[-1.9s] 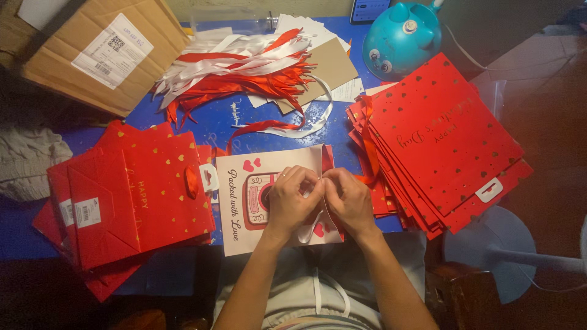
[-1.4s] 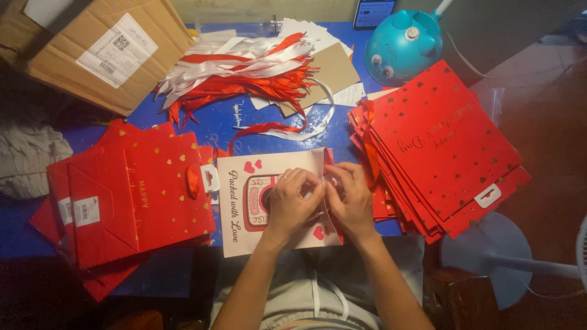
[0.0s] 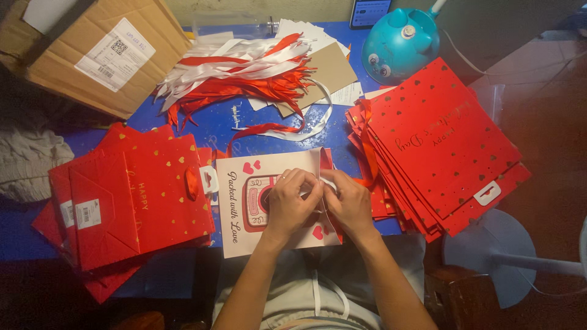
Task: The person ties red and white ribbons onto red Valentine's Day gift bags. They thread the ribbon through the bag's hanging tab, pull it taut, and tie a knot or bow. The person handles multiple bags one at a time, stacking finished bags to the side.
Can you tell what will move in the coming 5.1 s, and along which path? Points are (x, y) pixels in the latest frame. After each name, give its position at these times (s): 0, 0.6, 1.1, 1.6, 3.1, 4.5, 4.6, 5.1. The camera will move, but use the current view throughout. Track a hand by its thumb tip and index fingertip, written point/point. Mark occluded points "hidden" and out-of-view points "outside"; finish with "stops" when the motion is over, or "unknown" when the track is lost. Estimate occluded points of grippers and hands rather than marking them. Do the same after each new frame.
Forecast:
cream and red 'Packed with Love' gift bag: (279, 202) (280, 202) (277, 204) (286, 217) (274, 180) stops
white satin ribbon: (325, 187) (332, 179) (329, 201) hidden hidden hidden hidden hidden
white satin ribbon: (317, 127) (317, 127) (317, 127) (317, 127) (317, 127) (326, 179) (324, 176) (322, 187)
left hand: (321, 184)/(314, 186) (321, 184)/(314, 188) (318, 188)/(310, 192) (327, 218)/(318, 224) (328, 236)/(321, 182) (332, 196)/(321, 191) (331, 198)/(321, 192) (326, 198)/(319, 191)
right hand: (324, 184)/(323, 173) (349, 176)/(345, 177) (348, 195)/(328, 189) (344, 219)/(331, 230) (328, 213)/(322, 178) (344, 180)/(346, 173) (331, 168)/(332, 161) (322, 153)/(324, 148)

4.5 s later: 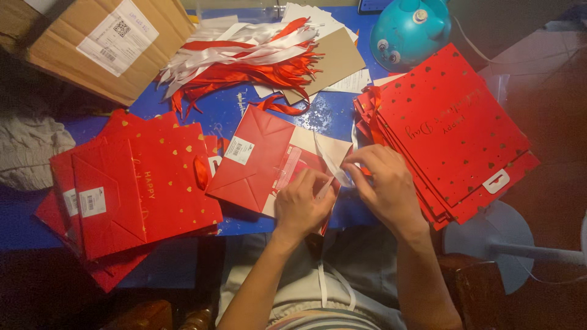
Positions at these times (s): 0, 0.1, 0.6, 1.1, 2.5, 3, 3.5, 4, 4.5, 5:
white satin ribbon: (334, 168) (331, 165) (328, 176) (340, 158) (348, 160) (319, 187) (318, 179) (320, 184) (316, 189) (302, 192)
left hand: (337, 186)/(326, 181) (336, 188)/(326, 182) (331, 188)/(324, 181) (314, 174)/(312, 172) (316, 192)/(313, 189) (287, 180)/(289, 175) (314, 188)/(317, 190) (325, 197)/(320, 174) (311, 196)/(313, 181) (317, 196)/(314, 173)
right hand: (351, 169)/(352, 163) (337, 158)/(337, 151) (327, 143)/(328, 138) (328, 190)/(332, 187) (323, 194)/(328, 189) stops

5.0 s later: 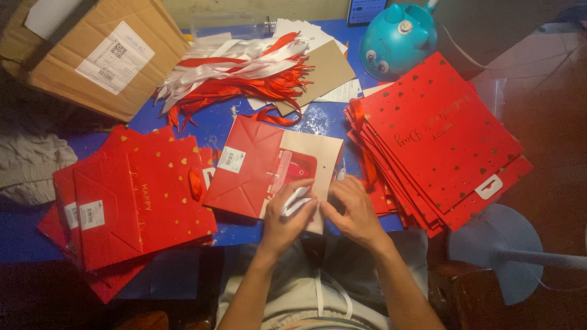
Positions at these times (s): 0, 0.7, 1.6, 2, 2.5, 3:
white satin ribbon: (297, 201) (302, 197) (299, 193) (305, 196) (299, 214) (283, 234)
left hand: (314, 204)/(310, 182) (313, 204)/(306, 177) (305, 207)/(299, 184) (304, 206)/(303, 202) (290, 220)/(287, 217) (249, 235)/(244, 230)

